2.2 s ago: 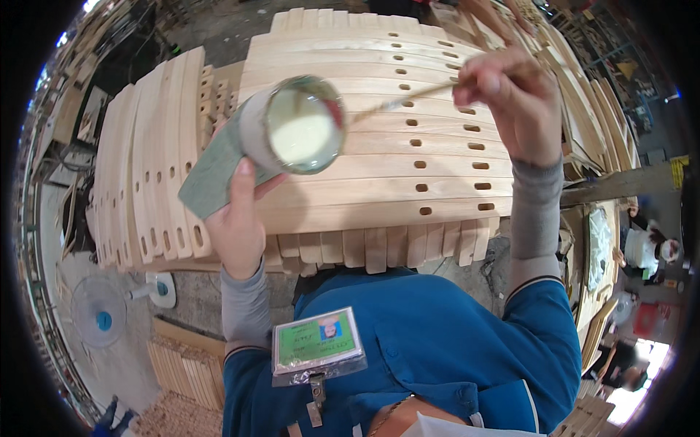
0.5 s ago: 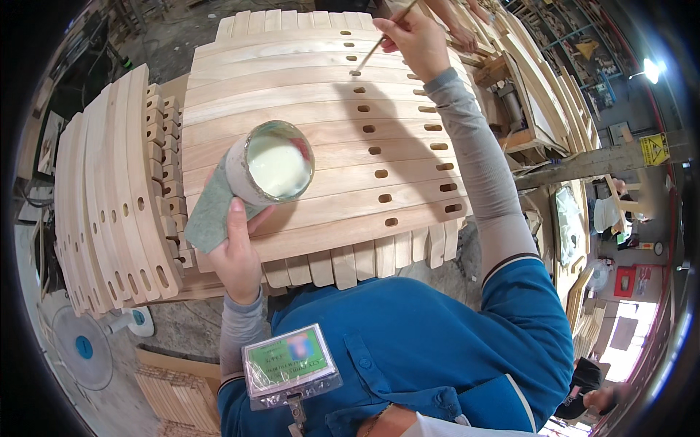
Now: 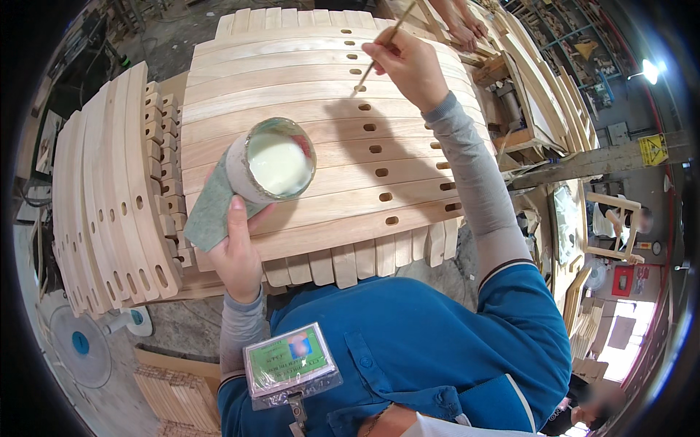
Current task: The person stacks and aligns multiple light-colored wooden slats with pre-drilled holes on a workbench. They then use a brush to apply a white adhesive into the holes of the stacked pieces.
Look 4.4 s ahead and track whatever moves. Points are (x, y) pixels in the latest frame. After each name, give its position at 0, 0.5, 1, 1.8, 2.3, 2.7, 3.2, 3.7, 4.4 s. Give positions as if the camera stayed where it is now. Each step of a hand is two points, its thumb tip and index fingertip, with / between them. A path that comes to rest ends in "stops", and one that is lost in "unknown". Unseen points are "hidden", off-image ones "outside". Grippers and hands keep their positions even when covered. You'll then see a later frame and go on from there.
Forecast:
cup of white glue: (273, 161) (266, 156) (293, 145) (286, 149) (287, 150) (288, 149) (289, 151) (414, 179) (344, 146)
thin wooden glue brush: (383, 49) (417, 52) (419, 143) (397, 70) (420, 74) (421, 90) (416, 85) (513, 181) (489, 102)
green sandpaper sheet: (211, 211) (202, 207) (202, 200) (218, 196) (220, 196) (219, 195) (220, 200) (331, 231) (283, 201)
left hand: (233, 200)/(228, 173) (222, 194)/(221, 168) (232, 186)/(232, 147) (241, 184)/(243, 160) (244, 184)/(247, 161) (245, 185)/(248, 161) (244, 188)/(241, 161) (368, 216)/(359, 177) (312, 188)/(300, 164)
right hand: (367, 47)/(376, 48) (415, 37)/(415, 42) (422, 132)/(417, 132) (379, 65)/(390, 64) (409, 59)/(415, 66) (406, 90)/(416, 85) (404, 84)/(405, 81) (520, 181)/(510, 173) (486, 95)/(481, 94)

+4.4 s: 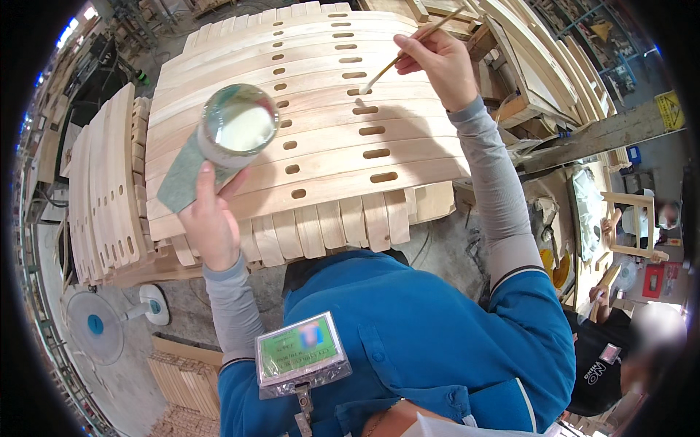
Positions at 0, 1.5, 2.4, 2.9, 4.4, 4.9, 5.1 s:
cup of white glue: (237, 126) (300, 107) (245, 110) (250, 111) (255, 100) (244, 108) (243, 110)
thin wooden glue brush: (411, 48) (403, 70) (382, 38) (364, 37) (397, 18) (359, 23) (365, 22)
green sandpaper sheet: (183, 178) (229, 144) (188, 159) (190, 161) (196, 147) (186, 157) (186, 159)
left hand: (205, 166)/(201, 147) (254, 133)/(258, 112) (209, 149)/(208, 131) (213, 148)/(213, 131) (217, 137)/(218, 121) (208, 145)/(209, 128) (207, 146)/(208, 130)
right hand: (399, 39)/(402, 43) (376, 78)/(381, 75) (370, 28)/(376, 34) (349, 38)/(360, 35) (388, 6)/(390, 12) (341, 32)/(354, 28) (348, 29)/(359, 30)

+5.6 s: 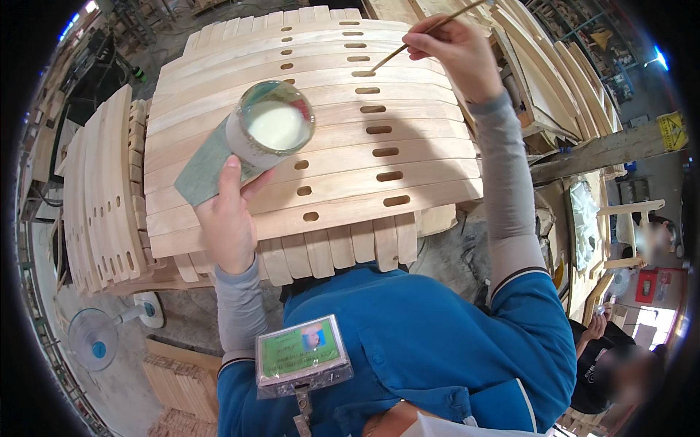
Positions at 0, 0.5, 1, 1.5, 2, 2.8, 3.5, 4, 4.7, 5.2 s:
cup of white glue: (271, 123) (308, 122) (264, 120) (218, 131) (234, 124) (295, 115) (242, 130) (247, 132) stops
thin wooden glue brush: (424, 33) (396, 74) (415, 23) (377, 22) (365, 18) (390, 69) (402, 7) (360, 9) (396, 9) (383, 18)
green sandpaper sheet: (202, 169) (229, 166) (201, 167) (168, 190) (180, 177) (214, 164) (197, 184) stops
left hand: (230, 160)/(229, 139) (260, 154)/(261, 125) (224, 158)/(222, 139) (188, 173)/(184, 158) (200, 164)/(197, 147) (243, 149)/(245, 121) (217, 172)/(209, 154) stops
right hand: (409, 34)/(410, 35) (427, 64)/(418, 60) (408, 12)/(410, 19) (360, 27)/(371, 25) (345, 23)/(361, 25) (393, 63)/(390, 60) outside/(392, 6) (341, 21)/(356, 18) (381, 14)/(386, 13) (365, 27)/(381, 25)

